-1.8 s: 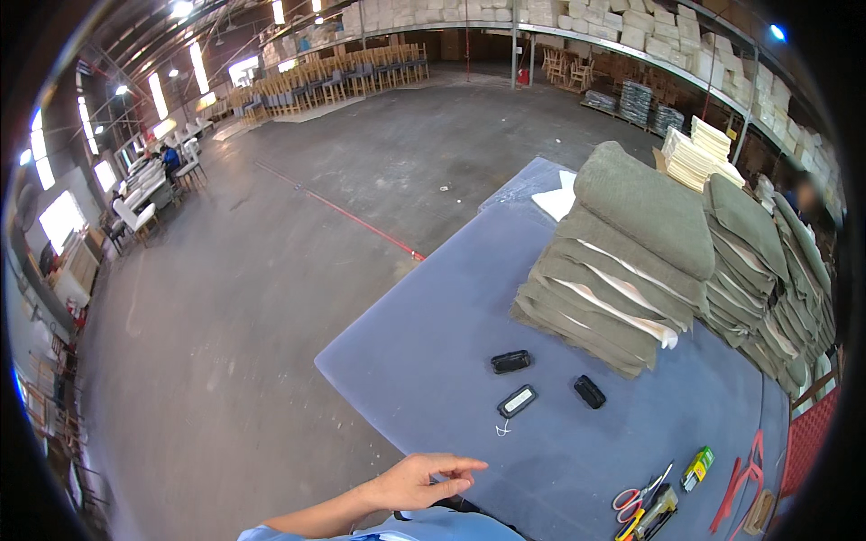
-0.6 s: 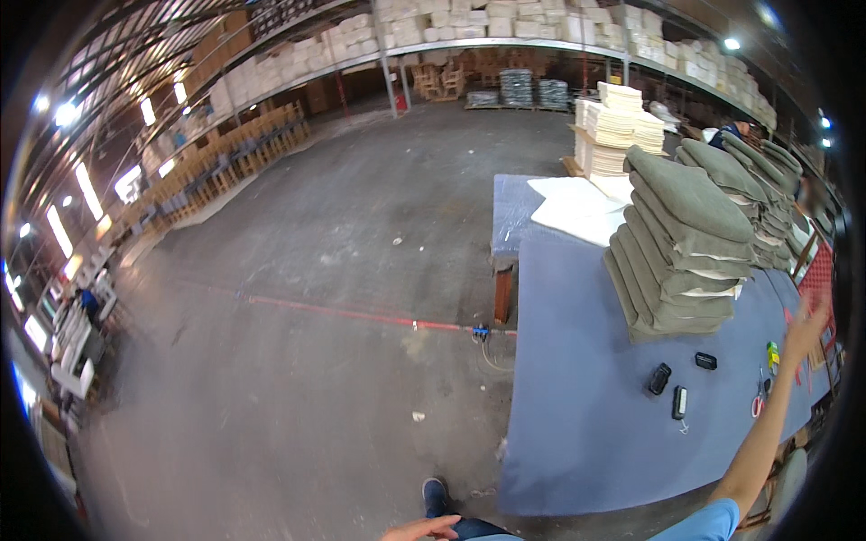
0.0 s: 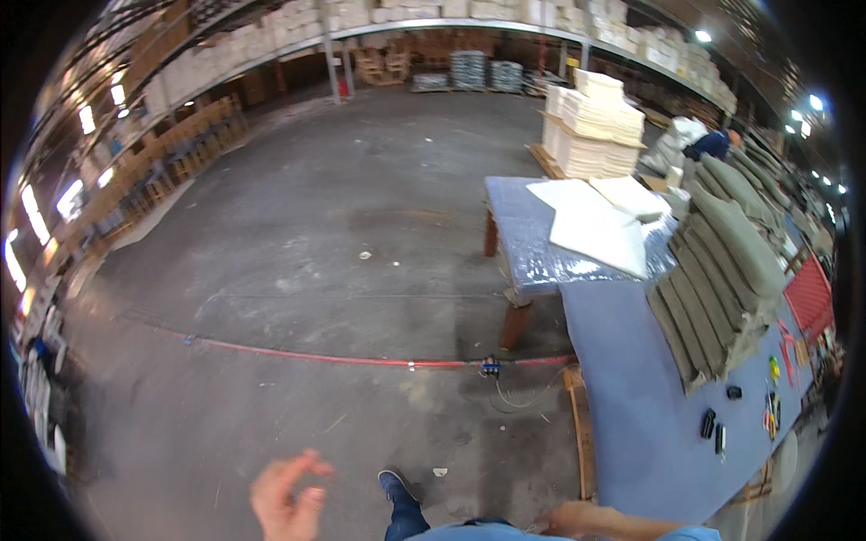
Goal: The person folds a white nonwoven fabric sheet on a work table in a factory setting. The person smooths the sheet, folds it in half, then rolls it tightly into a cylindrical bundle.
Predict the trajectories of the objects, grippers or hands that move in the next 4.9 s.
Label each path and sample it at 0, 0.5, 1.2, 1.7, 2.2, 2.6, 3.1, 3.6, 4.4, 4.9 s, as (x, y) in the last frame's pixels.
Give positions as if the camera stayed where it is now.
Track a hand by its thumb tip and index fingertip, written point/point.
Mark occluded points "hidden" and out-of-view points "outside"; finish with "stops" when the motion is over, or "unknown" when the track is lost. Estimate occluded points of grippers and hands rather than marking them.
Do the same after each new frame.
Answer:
white nonwoven fabric sheet: (582, 210) (582, 210) (582, 210) (582, 210) (572, 202) (577, 207) (579, 208) (581, 206) (599, 217) (614, 225)
stack of white nonwoven sheets: (609, 242) (609, 242) (609, 242) (609, 242) (609, 242) (609, 242) (609, 242) (609, 242) (614, 248) (647, 258)
left hand: (327, 490)/(314, 454) (341, 126)/(329, 80) (403, 116)/(402, 104) (434, 154)/(444, 153) (453, 137)/(456, 139) (494, 129)/(500, 131) (550, 149)/(553, 156) (604, 170)/(606, 177) (639, 252)/(641, 260) (654, 241)/(668, 244)
right hand: (537, 531)/(533, 520) (476, 444)/(478, 439) (464, 260)/(469, 266) (452, 258)/(449, 266) (534, 209)/(537, 221) (540, 212)/(533, 221) (540, 213)/(535, 222) (549, 215)/(532, 223) (579, 237)/(577, 245) (589, 252)/(578, 261)

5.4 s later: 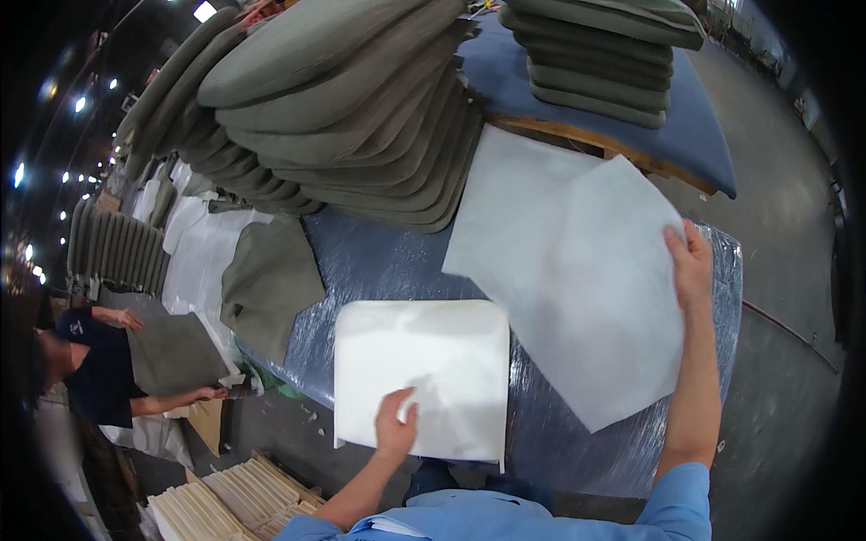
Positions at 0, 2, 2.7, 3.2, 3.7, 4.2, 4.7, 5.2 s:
white nonwoven fabric sheet: (589, 291) (624, 421) (660, 471) (648, 477) (644, 432) (684, 343) (619, 352) (617, 389)
left hand: (415, 403)/(410, 386) (351, 506)/(356, 505) (372, 495)/(374, 491) (385, 518)/(388, 510) (389, 516)/(393, 506) (445, 538)/(446, 529) (432, 535)/(432, 529) (437, 526)/(438, 520)
right hand: (667, 231)/(662, 224) (746, 408)/(741, 377) (750, 470)/(756, 442) (742, 449)/(750, 419) (766, 393)/(771, 360) (793, 285)/(780, 255) (682, 349)/(679, 341) (662, 391)/(671, 380)

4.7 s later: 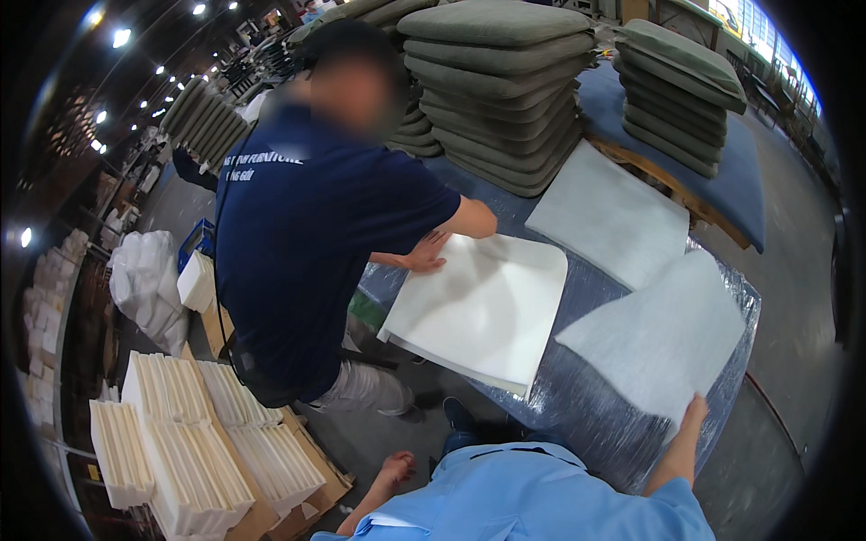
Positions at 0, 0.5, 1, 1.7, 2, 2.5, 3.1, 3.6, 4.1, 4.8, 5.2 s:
white nonwoven fabric sheet: (659, 338) (641, 373) (639, 375) (651, 372) (642, 377) (638, 374) (643, 374) (642, 374) (640, 373) (647, 366) (665, 363)
left hand: (419, 453)/(422, 448) (430, 445)/(430, 443) (430, 443)/(429, 436) (446, 443)/(447, 439) (432, 439)/(435, 434) (416, 437)/(420, 429) (419, 442)/(421, 438) (428, 436)/(430, 430) (427, 433)/(430, 429) (430, 428)/(427, 426) (490, 415)/(490, 404)
right hand: (697, 384)/(695, 380) (665, 421)/(674, 419) (659, 437)/(666, 445) (673, 424)/(673, 429) (652, 437)/(646, 439) (646, 437)/(642, 439) (647, 435)/(646, 437) (645, 435)/(645, 439) (647, 437)/(643, 437) (665, 425)/(658, 419) (712, 416)/(705, 403)

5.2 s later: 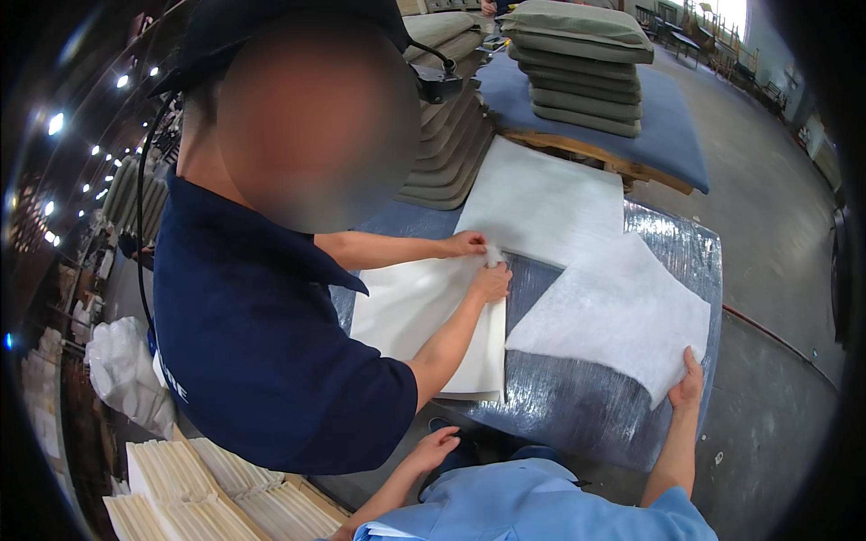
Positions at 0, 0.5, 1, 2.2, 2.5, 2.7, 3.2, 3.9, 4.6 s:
white nonwoven fabric sheet: (616, 318) (624, 356) (619, 358) (614, 369) stops
left hand: (462, 437)/(460, 426) (549, 407)/(532, 391) (557, 401)/(535, 387) (549, 424)/(565, 387) (546, 425)/(565, 389) (546, 426)/(565, 388) (548, 430)/(565, 390) (550, 429)/(565, 389) (543, 352)/(535, 340)
right hand: (688, 344)/(677, 334) (654, 424)/(650, 421) (625, 442)/(622, 436) (625, 445)/(616, 445) (624, 445)/(619, 447) (625, 444)/(618, 447) (624, 445)/(619, 446) (627, 444)/(620, 444) (638, 456)/(626, 450)

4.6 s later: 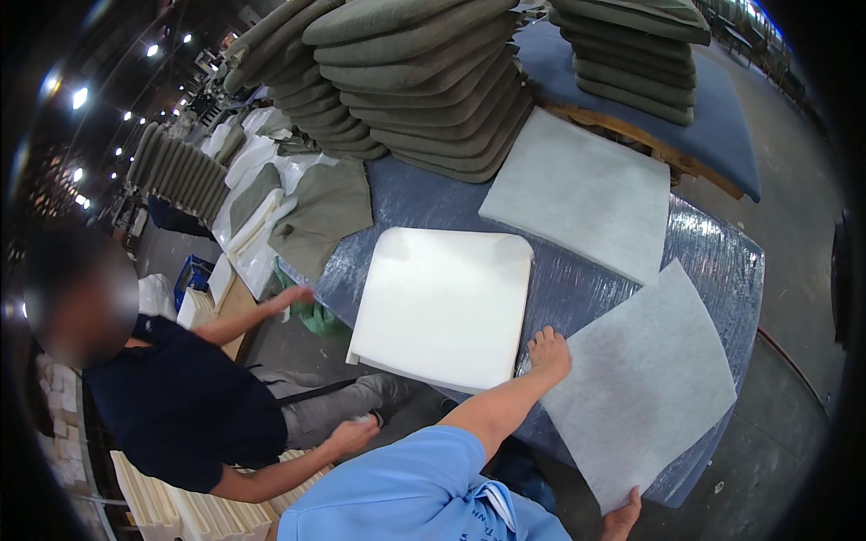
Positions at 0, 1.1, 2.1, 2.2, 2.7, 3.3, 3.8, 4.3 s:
white nonwoven fabric sheet: (639, 381) (590, 118) (436, 262) (443, 276) (439, 270) (449, 291) (447, 300) (445, 292)
left hand: (563, 352)/(557, 337) (429, 42)/(441, 35) (360, 302)/(354, 284) (366, 307)/(362, 294) (363, 254)/(370, 254) (365, 324)/(372, 326) (360, 325)/(361, 328) (359, 326)/(363, 331)
right hand: (640, 482)/(630, 471) (810, 148)/(791, 134) (535, 319)/(534, 321) (531, 325)/(530, 329) (542, 278)/(540, 281) (536, 363)/(535, 367) (528, 367)/(532, 372) (517, 313)/(525, 310)

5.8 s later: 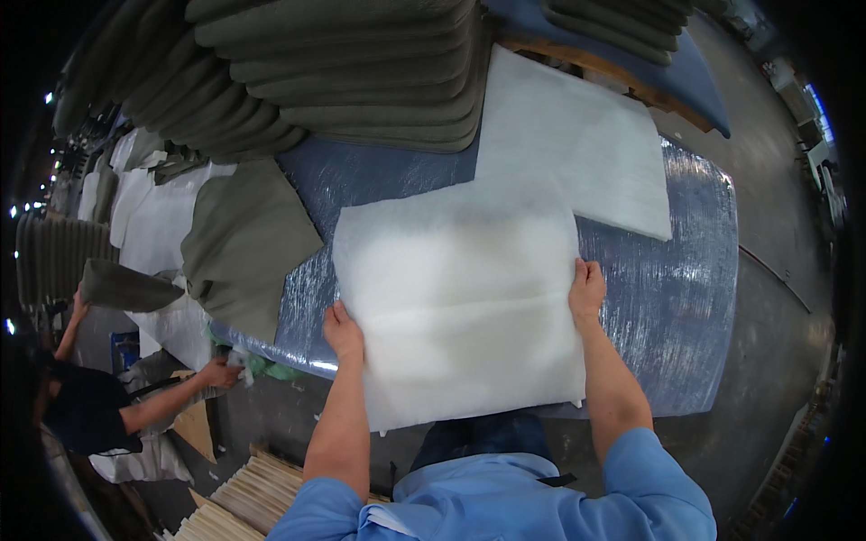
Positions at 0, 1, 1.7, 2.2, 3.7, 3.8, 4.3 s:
left hand: (337, 297)/(343, 305) (342, 313)/(340, 318) (356, 356)/(359, 362) (352, 369)/(363, 370) (333, 311)/(340, 313) (333, 308)/(341, 312) (322, 258)/(331, 261)
right hand: (579, 258)/(579, 269) (576, 283)/(576, 298) (578, 334)/(581, 343) (582, 341)/(583, 353) (592, 294)/(587, 306) (596, 291)/(585, 298) (583, 240)/(584, 258)

